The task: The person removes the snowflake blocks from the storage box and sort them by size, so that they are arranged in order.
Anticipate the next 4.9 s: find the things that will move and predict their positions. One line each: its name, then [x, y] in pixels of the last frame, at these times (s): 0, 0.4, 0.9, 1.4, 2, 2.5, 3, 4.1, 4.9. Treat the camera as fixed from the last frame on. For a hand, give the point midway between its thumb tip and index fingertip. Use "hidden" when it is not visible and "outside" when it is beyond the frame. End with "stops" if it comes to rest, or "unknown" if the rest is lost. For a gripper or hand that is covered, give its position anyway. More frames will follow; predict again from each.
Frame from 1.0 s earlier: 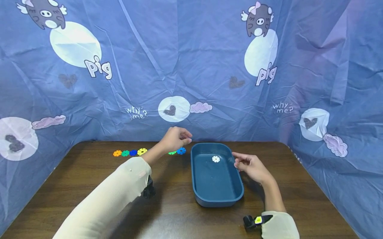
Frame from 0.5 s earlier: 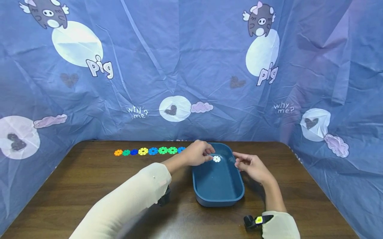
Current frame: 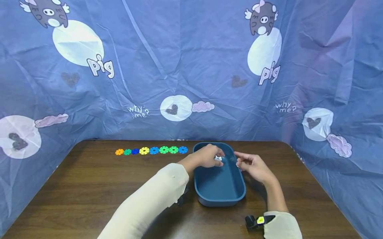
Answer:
white snowflake block: [218, 159] [218, 159] [220, 165] [219, 170] [221, 169] [217, 160] [188, 146] [117, 151] [111, 152]
left hand: [220, 158] [221, 160] [219, 163] [218, 168] [218, 166] [214, 156] [187, 143] [119, 148] [111, 149]

